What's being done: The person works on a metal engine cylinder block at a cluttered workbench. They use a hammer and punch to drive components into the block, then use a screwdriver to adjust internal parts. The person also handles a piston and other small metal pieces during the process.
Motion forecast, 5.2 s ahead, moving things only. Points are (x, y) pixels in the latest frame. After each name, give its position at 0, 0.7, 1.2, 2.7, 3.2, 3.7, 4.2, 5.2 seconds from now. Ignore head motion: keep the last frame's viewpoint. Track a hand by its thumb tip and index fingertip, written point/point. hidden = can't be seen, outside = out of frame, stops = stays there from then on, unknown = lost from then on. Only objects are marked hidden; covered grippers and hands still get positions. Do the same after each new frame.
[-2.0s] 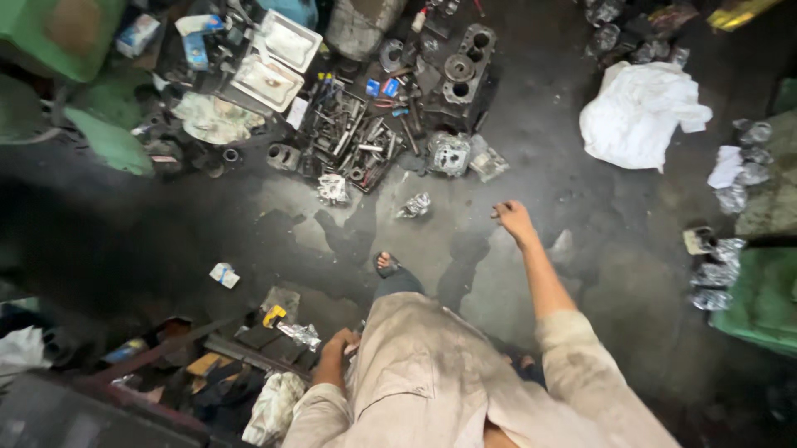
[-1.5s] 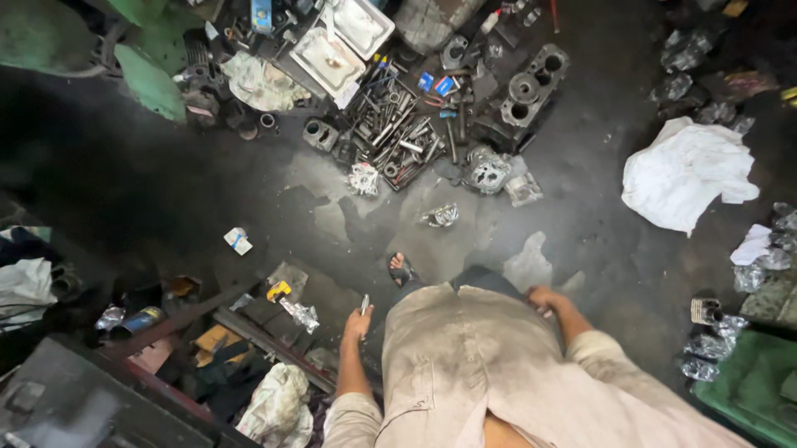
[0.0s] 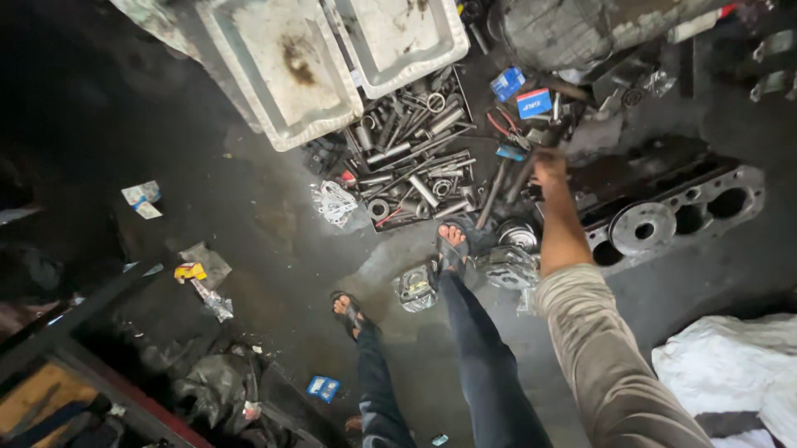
steel hammer with metal handle: (548, 156) outside outside outside outside outside outside outside
left hand: (375, 319)/(371, 324) outside outside outside outside outside outside outside

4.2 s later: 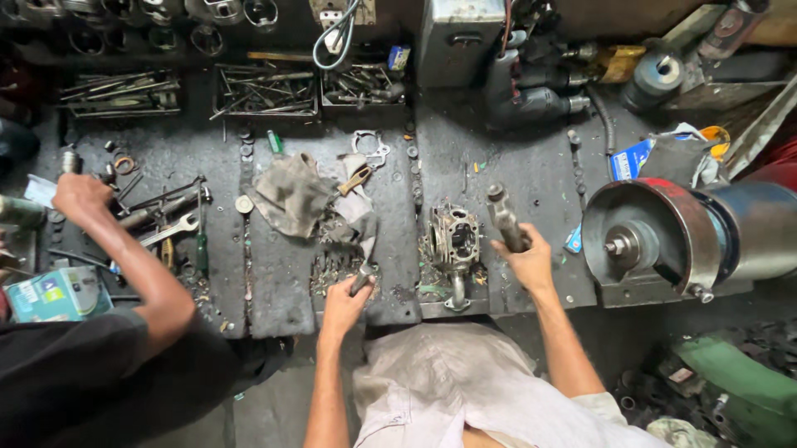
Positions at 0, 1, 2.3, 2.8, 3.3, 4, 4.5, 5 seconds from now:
steel hammer with metal handle: (506, 221) (514, 161) (612, 175) (552, 214) (566, 242) (556, 230) (555, 205) (537, 165)
steel punch rod: (360, 281) (378, 295) (395, 273) (399, 223) (456, 166) stops
left hand: (373, 280)/(367, 287) (390, 291)/(383, 299) (409, 271)/(403, 277) (415, 218)/(415, 233) (475, 163)/(467, 175) (481, 167)/(473, 182) (481, 169)/(473, 186) (478, 173)/(471, 187)
right hand: (494, 243)/(511, 226) (532, 145)/(508, 159) (572, 178)/(574, 174) (524, 228)/(535, 223) (535, 243)/(548, 240) (526, 241)/(537, 228) (542, 184)/(522, 183) (511, 133)/(488, 146)

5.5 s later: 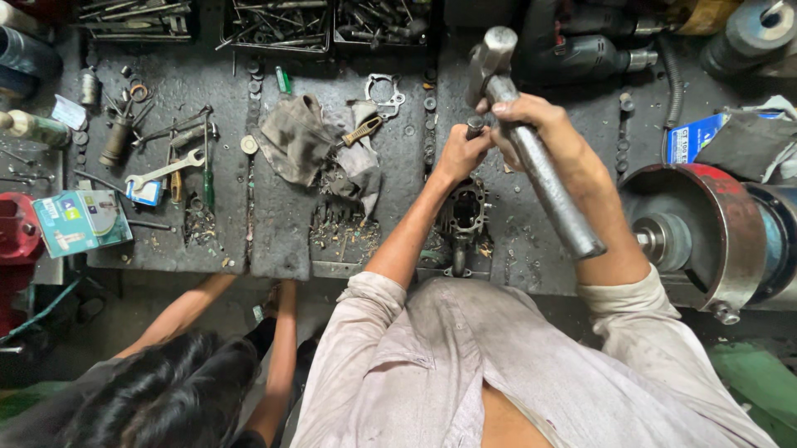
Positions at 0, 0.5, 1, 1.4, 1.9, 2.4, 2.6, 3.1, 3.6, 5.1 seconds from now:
steel hammer with metal handle: (529, 143) (517, 158) (546, 116) (554, 141) (526, 164) (563, 110) (518, 170) (598, 121) (545, 181) (544, 189)
steel punch rod: (473, 131) (473, 132) (473, 132) (473, 135) (474, 145) (473, 140) (473, 144) (474, 145) (475, 145) (475, 154)
left hand: (492, 135)/(487, 149) (492, 134)/(486, 152) (494, 135)/(483, 151) (493, 136)/(482, 152) (494, 144)/(489, 156) (495, 145)/(483, 160) (493, 148)/(492, 158) (493, 151)/(481, 164) (494, 148)/(491, 157) (494, 156)/(487, 168)
right hand: (504, 110)/(482, 114) (496, 123)/(483, 123) (536, 94)/(519, 85) (538, 105)/(509, 108) (499, 123)/(485, 144) (592, 61)/(568, 46) (509, 123)/(495, 135) (626, 112)/(585, 96) (526, 135)/(499, 153) (533, 145)/(508, 162)

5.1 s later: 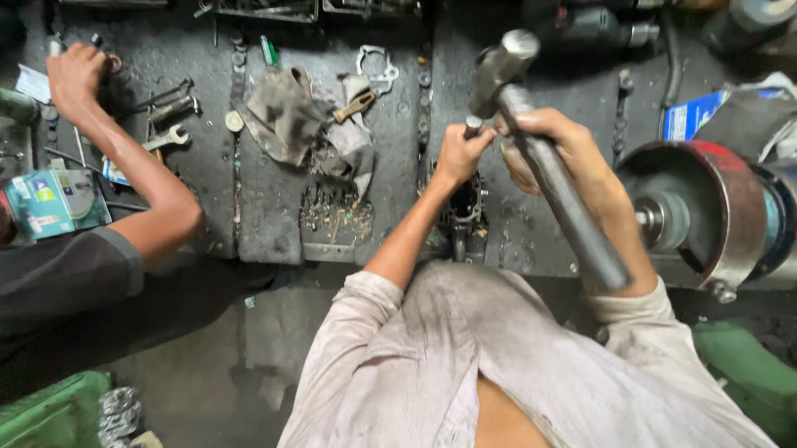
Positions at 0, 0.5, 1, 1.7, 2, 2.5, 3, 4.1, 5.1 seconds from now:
steel hammer with metal handle: (548, 162) (524, 149) (591, 83) (594, 107) (513, 163) (585, 86) (575, 137) (541, 155) (543, 171)
steel punch rod: (472, 128) (469, 128) (470, 127) (470, 130) (468, 134) (470, 130) (471, 129) (384, 102) (380, 143)
engine cylinder head with intake pipe: (462, 203) (462, 203) (462, 203) (462, 203) (462, 203) (462, 203) (462, 203) (462, 203) (488, 199)
left hand: (492, 129)/(485, 143) (489, 130)/(481, 145) (491, 134)/(474, 148) (490, 137)/(480, 150) (486, 137)/(481, 149) (487, 135)/(478, 150) (488, 132)/(482, 144) (409, 92)/(383, 79) (468, 256)/(451, 233)
right hand: (539, 114)/(511, 133) (498, 117)/(496, 141) (618, 57)/(580, 50) (608, 99)/(568, 102) (498, 116)/(488, 139) (572, 83)/(559, 72) (572, 101)/(548, 113) (535, 129)/(526, 147) (490, 216)/(496, 199)

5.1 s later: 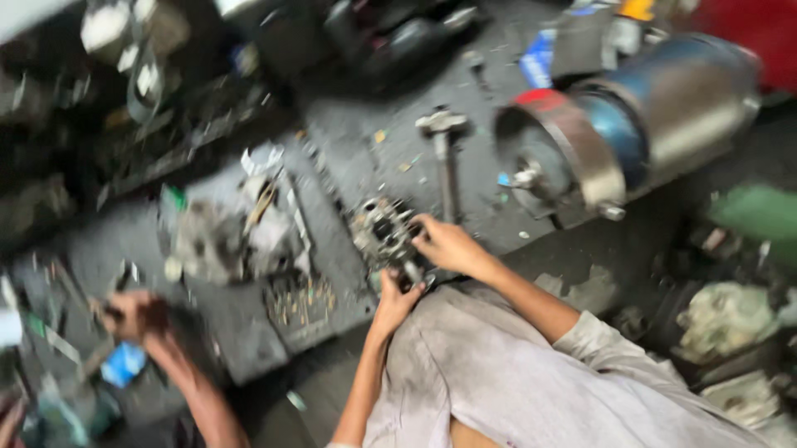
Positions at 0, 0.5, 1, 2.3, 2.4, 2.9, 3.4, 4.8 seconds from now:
engine cylinder head with intake pipe: (389, 236) (356, 227) (369, 185) hidden hidden hidden hidden hidden
finned cylinder block with piston: hidden hidden hidden outside outside outside (769, 34) (641, 214)
left hand: (425, 281)/(401, 269) (313, 168)/(315, 173) (363, 95)/(332, 103) (719, 242)/(720, 235) (756, 203)/(755, 196) outside outside outside/(796, 153)
right hand: (414, 242)/(413, 224) (478, 273)/(473, 259) (542, 285)/(534, 275) (740, 282)/(724, 278) outside/(782, 275) outside outside outside

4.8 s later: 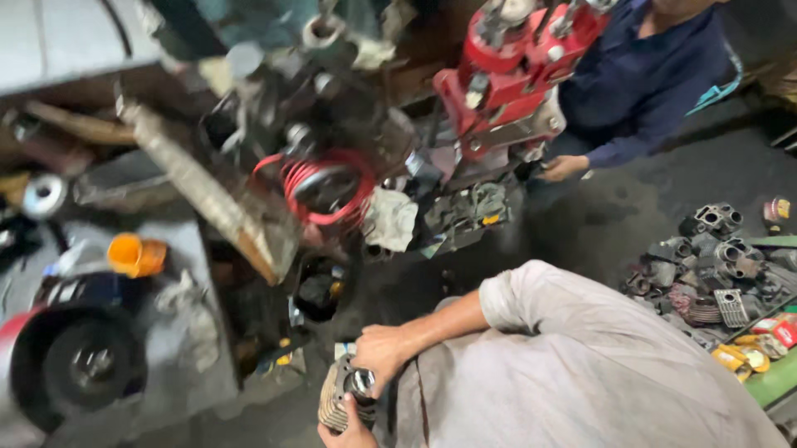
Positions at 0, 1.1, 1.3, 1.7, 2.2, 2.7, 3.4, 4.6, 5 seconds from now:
finned cylinder block with piston: (349, 393) outside outside outside outside outside outside outside outside
left hand: (347, 390)/(330, 401) outside outside outside outside outside outside outside outside
right hand: (380, 395)/(371, 368) outside outside outside outside outside outside outside outside

